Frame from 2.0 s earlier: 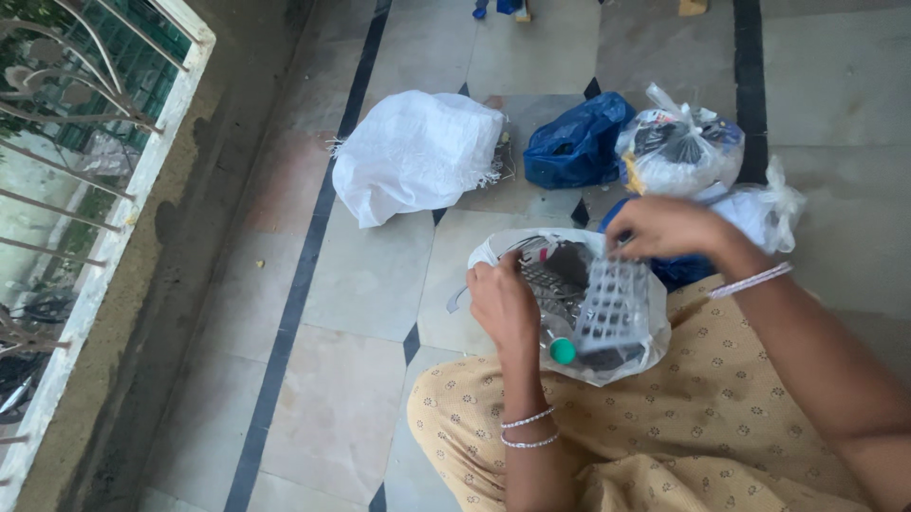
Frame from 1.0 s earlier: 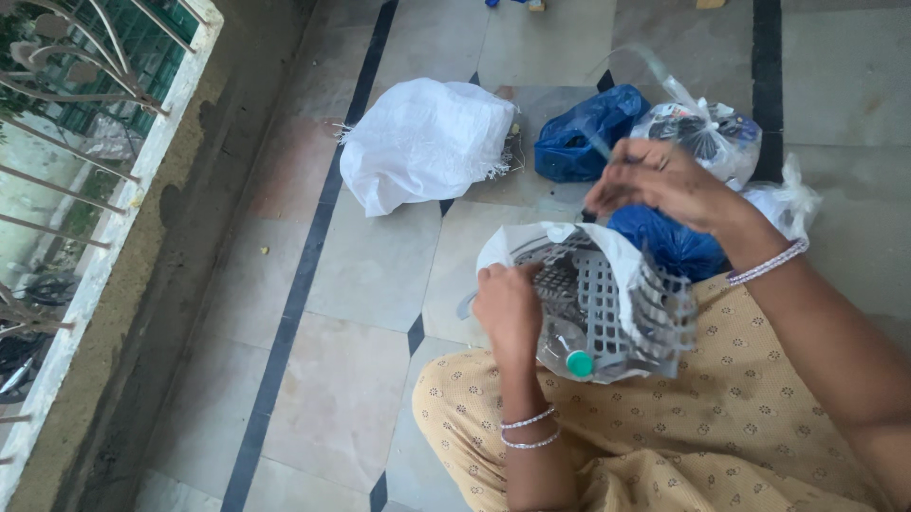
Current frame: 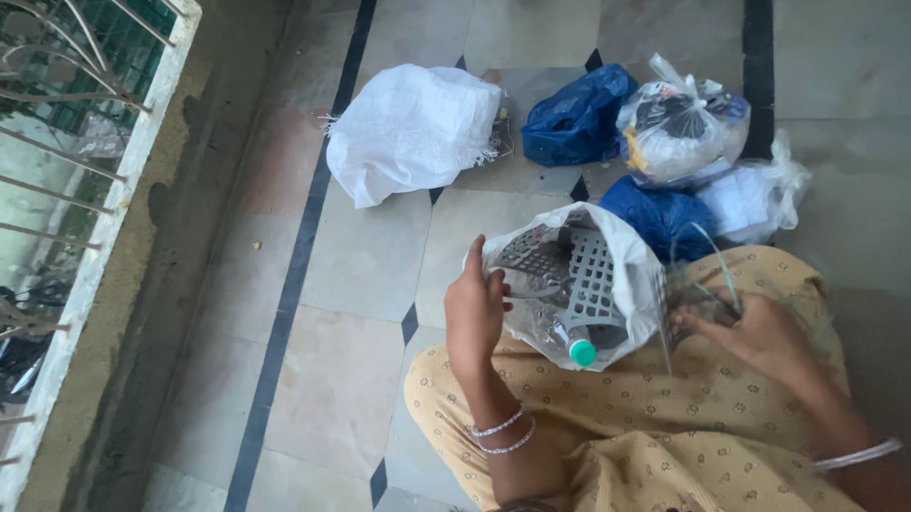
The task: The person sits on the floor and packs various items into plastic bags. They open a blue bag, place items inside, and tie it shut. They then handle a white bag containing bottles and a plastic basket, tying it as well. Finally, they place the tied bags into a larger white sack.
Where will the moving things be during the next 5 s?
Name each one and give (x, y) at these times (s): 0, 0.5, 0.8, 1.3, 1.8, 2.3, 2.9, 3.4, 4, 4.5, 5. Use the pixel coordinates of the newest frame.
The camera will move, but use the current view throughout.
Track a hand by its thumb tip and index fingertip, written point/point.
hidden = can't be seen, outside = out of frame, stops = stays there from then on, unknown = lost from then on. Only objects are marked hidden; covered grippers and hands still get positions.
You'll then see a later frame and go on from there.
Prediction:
white plastic bag with orange print: (572, 286) (561, 286) (557, 285) (561, 290) (558, 287) (559, 288) (552, 288) (557, 288) (560, 289) (558, 290) (561, 277)
grey perforated plastic piece: (693, 316) (573, 250) (553, 245) (550, 237) (551, 263) (556, 247) (549, 256) (528, 245) (527, 248) (557, 253) (557, 253)
green plastic string: (712, 253) (659, 223) (630, 225) (640, 214) (647, 230) (641, 233) (649, 231) (630, 231) (604, 209) (818, 175) (589, 260)
left hand: (499, 271)/(483, 236) (492, 252)/(483, 230) (482, 254)/(463, 222) (494, 259)/(463, 221) (487, 262)/(462, 222) (484, 266)/(444, 225) (480, 266)/(410, 230) (490, 267)/(437, 218) (506, 264)/(464, 216) (496, 274)/(463, 230) (511, 259)/(496, 248)
right hand: (689, 314)/(709, 311) (587, 222)/(585, 195) (581, 236)/(592, 219) (570, 249)/(602, 228) (587, 292)/(599, 262) (588, 256)/(597, 234) (572, 279)/(581, 249) (549, 264)/(554, 250) (552, 256)/(561, 245) (778, 166)/(778, 164) (585, 265)/(575, 253)

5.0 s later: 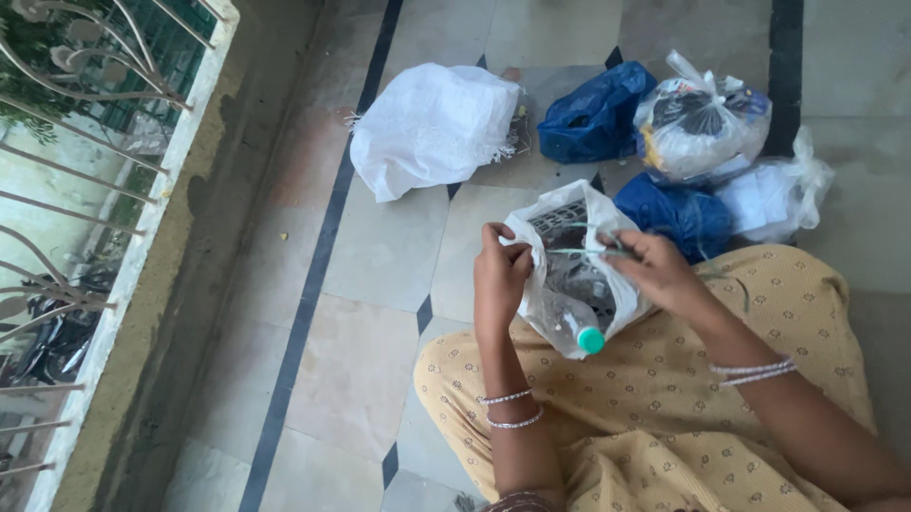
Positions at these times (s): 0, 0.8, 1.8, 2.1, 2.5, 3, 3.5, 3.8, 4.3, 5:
green plastic string: (605, 252) (753, 164) (765, 183) (774, 201) (774, 227) (674, 266) (738, 256) (648, 262) (681, 221) (704, 259)
left hand: (527, 251)/(511, 240) (600, 246)/(546, 215) (657, 252)/(682, 252) (675, 267)/(686, 288) (640, 289)/(651, 291) (511, 266)/(498, 270) (537, 267)/(544, 258) (538, 266)/(540, 249) (533, 260)/(536, 241) (534, 271)/(527, 264)
right hand: (600, 256)/(592, 246) (791, 92)/(717, 128) outside outside outside (677, 282)/(660, 255) (657, 259)/(657, 261) (631, 267)/(620, 260) (630, 236)/(609, 219) (605, 280)/(568, 264)

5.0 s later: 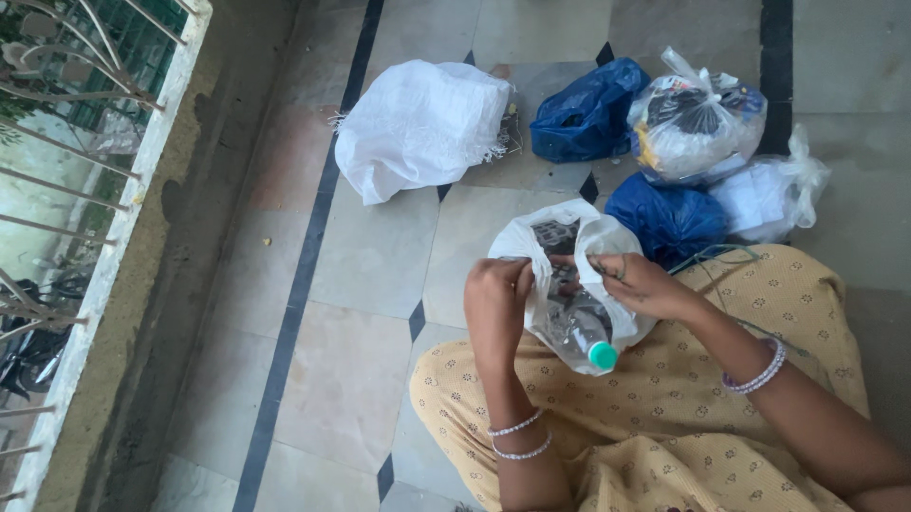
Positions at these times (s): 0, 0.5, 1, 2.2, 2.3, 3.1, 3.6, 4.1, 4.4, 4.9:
white plastic bag with orange print: (572, 284) (571, 280) (568, 275) (574, 275) (574, 276) (591, 282) (587, 285) (603, 285) (601, 286) (590, 300)
green plastic string: (700, 259) (702, 260) (715, 270) (605, 255) (604, 254) (586, 265) (628, 212) (644, 188) (639, 182) (619, 233)
left hand: (530, 270)/(523, 263) (552, 280)/(553, 278) (555, 263)/(560, 264) (563, 262)/(580, 246) (562, 268)/(584, 246) (523, 264)/(513, 256) (615, 232)/(625, 220) (668, 218)/(696, 227) (656, 215)/(686, 226) (643, 205)/(646, 190)
right hand: (601, 279)/(564, 263) (588, 260)/(575, 252) (582, 262)/(583, 253) (620, 249)/(631, 245) (629, 246)/(634, 242) (640, 262)/(630, 247) (662, 200)/(645, 183) (654, 193)/(636, 177) (655, 187)/(637, 165) (609, 262)/(600, 255)

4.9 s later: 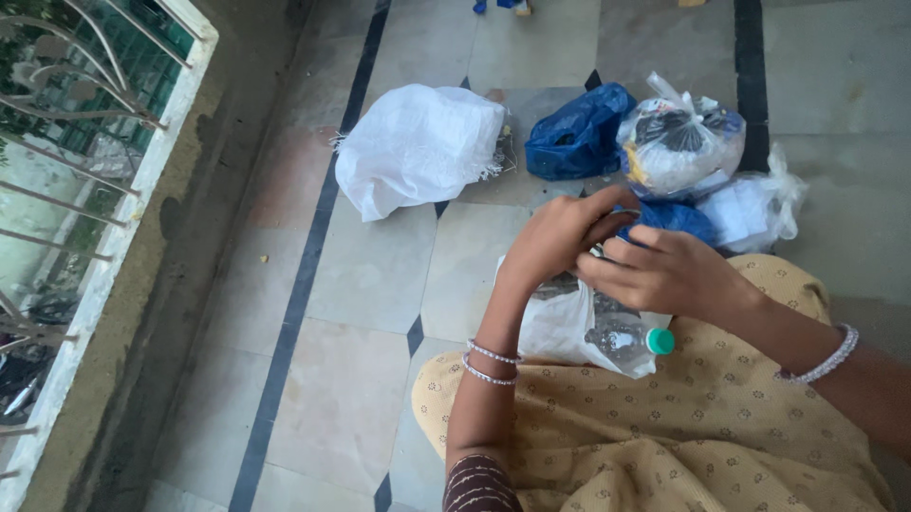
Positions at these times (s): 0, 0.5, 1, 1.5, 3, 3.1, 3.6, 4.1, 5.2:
white plastic bag with orange print: (581, 307) (583, 303) (583, 307) (586, 300) (584, 284) stops
green plastic string: (605, 245) (583, 256) (594, 266) (598, 254) (595, 249) (596, 252) (613, 258) (615, 260) (606, 262)
left hand: (627, 218)/(629, 205) (569, 257)/(544, 256) (591, 259)/(599, 254) (601, 273)/(589, 261) (573, 248)/(584, 253) (578, 247)/(588, 254) (591, 254)/(598, 255) (595, 256)/(604, 256) (565, 256)/(572, 265)
right hand: (596, 273)/(588, 266) (625, 276)/(624, 263) (602, 265)/(611, 256) (616, 222)/(613, 228) (617, 257)/(610, 233) (604, 264)/(606, 245) (636, 255)/(635, 262) (611, 272)/(615, 245) (650, 271)/(649, 265)

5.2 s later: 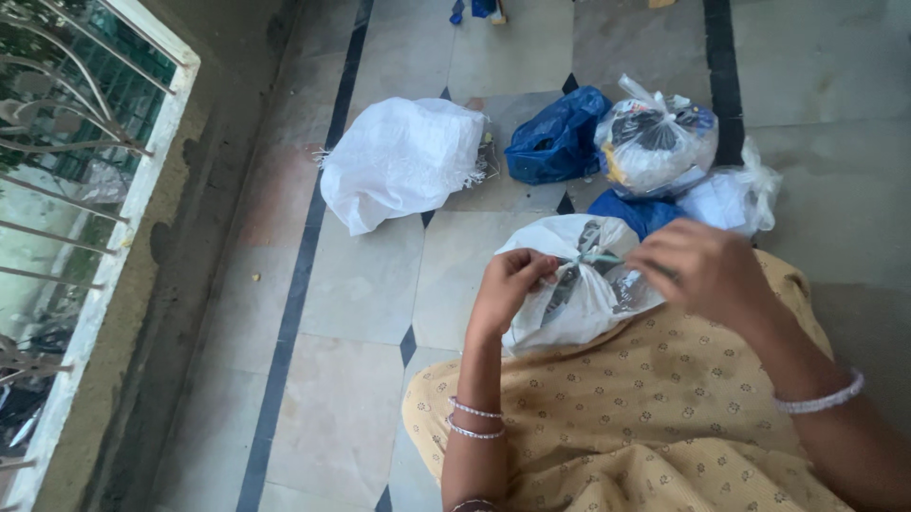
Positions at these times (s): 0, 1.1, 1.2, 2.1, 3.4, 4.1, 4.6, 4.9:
white plastic bag with orange print: (576, 282) (535, 254) (523, 258) (523, 273) (510, 274) (526, 265) stops
green plastic string: (591, 259) (514, 182) (519, 195) (502, 218) (480, 242) (523, 228) (536, 236) (552, 230)
left hand: (551, 256)/(558, 265) (494, 186)/(496, 178) (498, 183)/(498, 178) (502, 196)/(511, 193) (482, 245)/(476, 232) (518, 231)/(522, 231) (531, 239)/(531, 233) (544, 242)/(541, 234)
right hand: (633, 265)/(631, 259) (565, 178)/(566, 169) (551, 201)/(548, 195) (517, 223)/(512, 212) (494, 246)/(493, 239) (532, 224)/(536, 214) (548, 237)/(550, 222) (571, 228)/(569, 217)

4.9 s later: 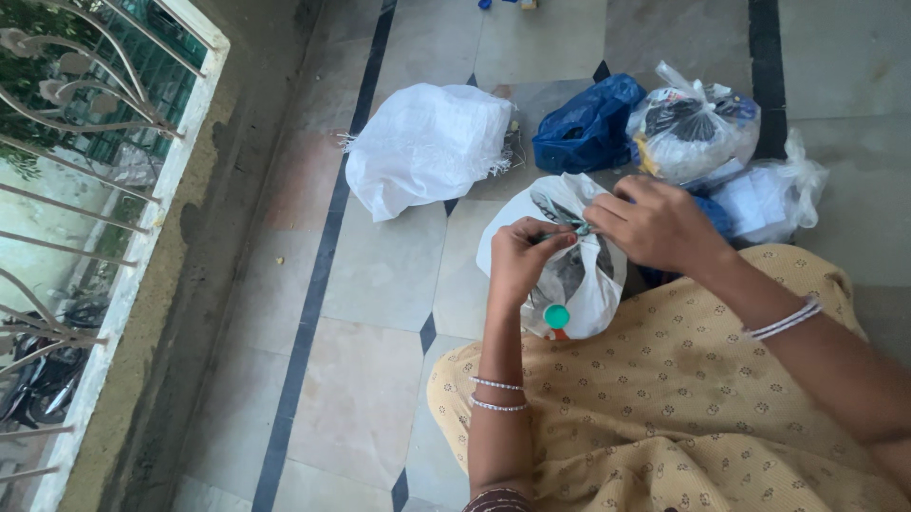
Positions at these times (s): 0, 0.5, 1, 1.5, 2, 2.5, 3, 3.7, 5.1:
white plastic bag with orange print: (555, 257) (559, 261) (575, 258) (573, 254) (581, 258) (580, 257) (589, 269) (592, 275) (627, 221)
green plastic string: (581, 228) (598, 231) (588, 226) (604, 213) (564, 214) (590, 205) stops
white woven sack: (428, 148) (428, 148) (428, 148) (428, 148) (428, 148) (428, 148) (423, 153) (434, 168) (469, 186)
left hand: (568, 238)/(565, 230) (571, 244)/(568, 236) (537, 228)/(541, 214) (585, 245)/(575, 214) (541, 234)/(542, 209) (495, 209)/(512, 205) (495, 144)/(477, 121) (475, 185)/(474, 187) (477, 225)/(503, 165)
right hand: (598, 225)/(597, 213) (623, 231)/(626, 215) (608, 244)/(623, 217) (608, 240)/(661, 185) (625, 233)/(636, 211) (617, 230)/(614, 214) (629, 248)/(624, 222) (639, 256)/(639, 235) (699, 184)/(686, 179)

